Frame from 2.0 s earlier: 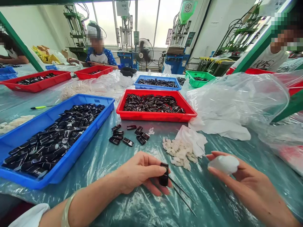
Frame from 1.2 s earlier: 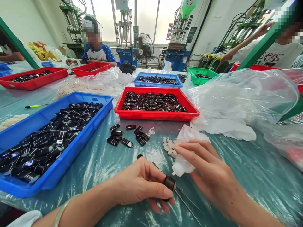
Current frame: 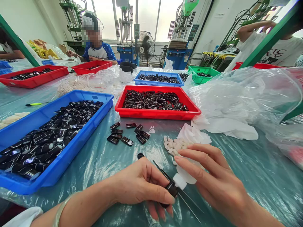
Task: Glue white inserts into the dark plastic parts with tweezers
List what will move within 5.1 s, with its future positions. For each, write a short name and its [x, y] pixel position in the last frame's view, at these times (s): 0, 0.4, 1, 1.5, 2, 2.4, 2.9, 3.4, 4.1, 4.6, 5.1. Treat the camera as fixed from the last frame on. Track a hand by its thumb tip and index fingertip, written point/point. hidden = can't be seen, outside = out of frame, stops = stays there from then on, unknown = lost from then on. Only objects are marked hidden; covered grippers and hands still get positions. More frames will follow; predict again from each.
translucent glue squeeze bottle: [186, 174] [188, 175] [188, 177] [187, 178] [186, 176] [187, 176] [187, 172] [224, 154] [239, 159] stops
dark plastic shell part: [171, 192] [171, 192] [172, 194] [172, 195] [173, 196] [173, 196] [172, 191] [169, 187] [166, 175] stops
left hand: [175, 201]/[177, 208] [175, 201]/[177, 208] [175, 202]/[176, 212] [177, 203]/[177, 213] [177, 205]/[176, 215] [176, 205]/[177, 215] [177, 203]/[180, 207] [176, 200]/[182, 188] [177, 179]/[174, 185] [164, 153]/[171, 177] [170, 164]/[171, 182]
right hand: [195, 166]/[176, 161] [194, 167]/[177, 163] [197, 175]/[177, 168] [197, 177]/[176, 168] [194, 175]/[176, 166] [192, 171]/[177, 165] [192, 163]/[178, 159] [208, 157]/[211, 146] [238, 159]/[262, 141] [179, 160]/[176, 168] [181, 161]/[177, 166]

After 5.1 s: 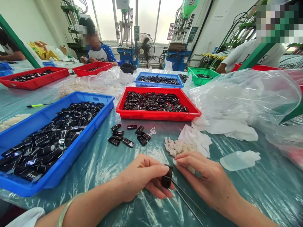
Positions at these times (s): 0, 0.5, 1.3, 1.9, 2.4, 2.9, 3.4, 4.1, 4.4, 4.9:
dark plastic shell part: [167, 177] [171, 181] [173, 182] [171, 182] [169, 179] [166, 174] [166, 176] [171, 180] stops
small white insert: [175, 162] [181, 167] [175, 175] [172, 176] [169, 172] [167, 164] [167, 166] [172, 175] [172, 175] [171, 173]
left hand: [172, 166]/[173, 184] [178, 184]/[180, 190] [180, 188]/[185, 191] [176, 189]/[179, 197] [175, 183]/[177, 191] [167, 157]/[173, 180] [167, 155]/[173, 180] [175, 188]/[180, 195] [173, 189]/[181, 194] [174, 185]/[180, 192]
right hand: [183, 162]/[178, 167] [180, 170]/[177, 164] [178, 178]/[175, 179] [177, 180]/[168, 182] [176, 176]/[168, 177] [152, 128]/[153, 125] [164, 138]/[165, 142] [174, 173]/[173, 177] [176, 178]/[170, 179] [175, 176]/[167, 174]

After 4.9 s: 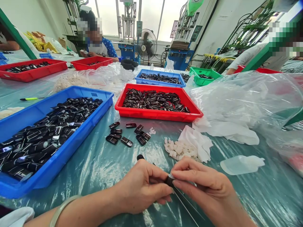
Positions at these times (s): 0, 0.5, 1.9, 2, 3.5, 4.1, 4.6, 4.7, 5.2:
dark plastic shell part: [169, 182] [168, 180] [97, 110] [96, 110] hidden hidden hidden hidden hidden
dark plastic shell part: [141, 158] [141, 158] [141, 158] [141, 158] [158, 176] [162, 181] [160, 171] [160, 170] [163, 175]
left hand: [174, 190]/[180, 196] [172, 186]/[174, 198] [95, 110]/[100, 108] [93, 110]/[98, 108] [156, 175]/[162, 179] [168, 179]/[164, 186] [170, 178]/[166, 180] [171, 179]/[166, 178] [174, 187]/[171, 189]
right hand: [175, 179]/[167, 178] [175, 178]/[165, 177] [166, 177]/[161, 168] [166, 177]/[160, 168] [165, 171]/[159, 170] [164, 169]/[166, 176] [256, 172]/outside [251, 165]/[288, 153] [221, 167]/[223, 153]

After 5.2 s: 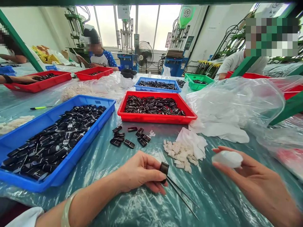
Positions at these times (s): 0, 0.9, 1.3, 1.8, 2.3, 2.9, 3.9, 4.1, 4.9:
translucent glue squeeze bottle: [227, 160] [178, 158] [178, 159] [180, 162] [181, 166] [181, 167] [179, 166] [180, 166] [184, 169]
dark plastic shell part: [163, 172] [165, 176] [166, 177] [166, 178] [167, 181] [166, 183] [168, 185] stops
left hand: [171, 177]/[169, 181] [169, 182]/[170, 186] [169, 182]/[169, 189] [168, 183]/[169, 189] [168, 185]/[168, 191] [168, 188]/[166, 192] stops
right hand: [212, 161]/[214, 149] [184, 153]/[167, 147] [185, 155]/[168, 150] [189, 155]/[170, 153] [186, 159]/[171, 155] [188, 168]/[171, 160] [187, 160]/[171, 156] [188, 156]/[171, 155] [188, 164]/[173, 160]

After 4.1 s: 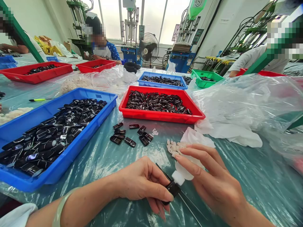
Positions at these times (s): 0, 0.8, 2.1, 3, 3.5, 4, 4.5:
translucent glue squeeze bottle: [185, 170] [189, 173] [188, 172] [195, 162] [224, 146] [234, 157] [234, 157]
dark plastic shell part: [172, 191] [171, 190] [173, 190] [171, 189] [166, 174] [165, 171] [167, 177]
left hand: [175, 199]/[172, 205] [175, 199]/[172, 203] [176, 203]/[176, 206] [176, 204]/[179, 196] [174, 188]/[173, 185] [174, 183]/[172, 176] [173, 190]/[176, 180]
right hand: [197, 162]/[177, 159] [196, 170]/[180, 164] [197, 167]/[179, 162] [190, 161]/[186, 147] [208, 148]/[212, 137] [220, 155]/[224, 148] unknown

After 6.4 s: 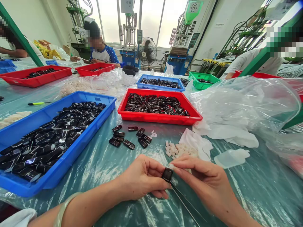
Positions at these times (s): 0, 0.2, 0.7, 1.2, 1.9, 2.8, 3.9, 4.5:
dark plastic shell part: [167, 175] [167, 176] [166, 175] [165, 179] [166, 182] [167, 179] [161, 175] [166, 177]
small white insert: [171, 166] [170, 169] [168, 167] [167, 172] hidden hidden [164, 165] [168, 170]
left hand: [177, 187]/[175, 183] [176, 187]/[176, 184] [170, 184]/[175, 182] [170, 190]/[172, 191] [170, 193]/[169, 196] [172, 184]/[177, 188] [169, 169]/[168, 183] [174, 181]/[171, 186]
right hand: [176, 168]/[173, 169] [174, 171]/[172, 173] [172, 174]/[167, 168] [172, 177]/[163, 175] [174, 181]/[163, 181] [177, 173]/[170, 168] [153, 135]/[153, 131] [171, 157]/[171, 159]

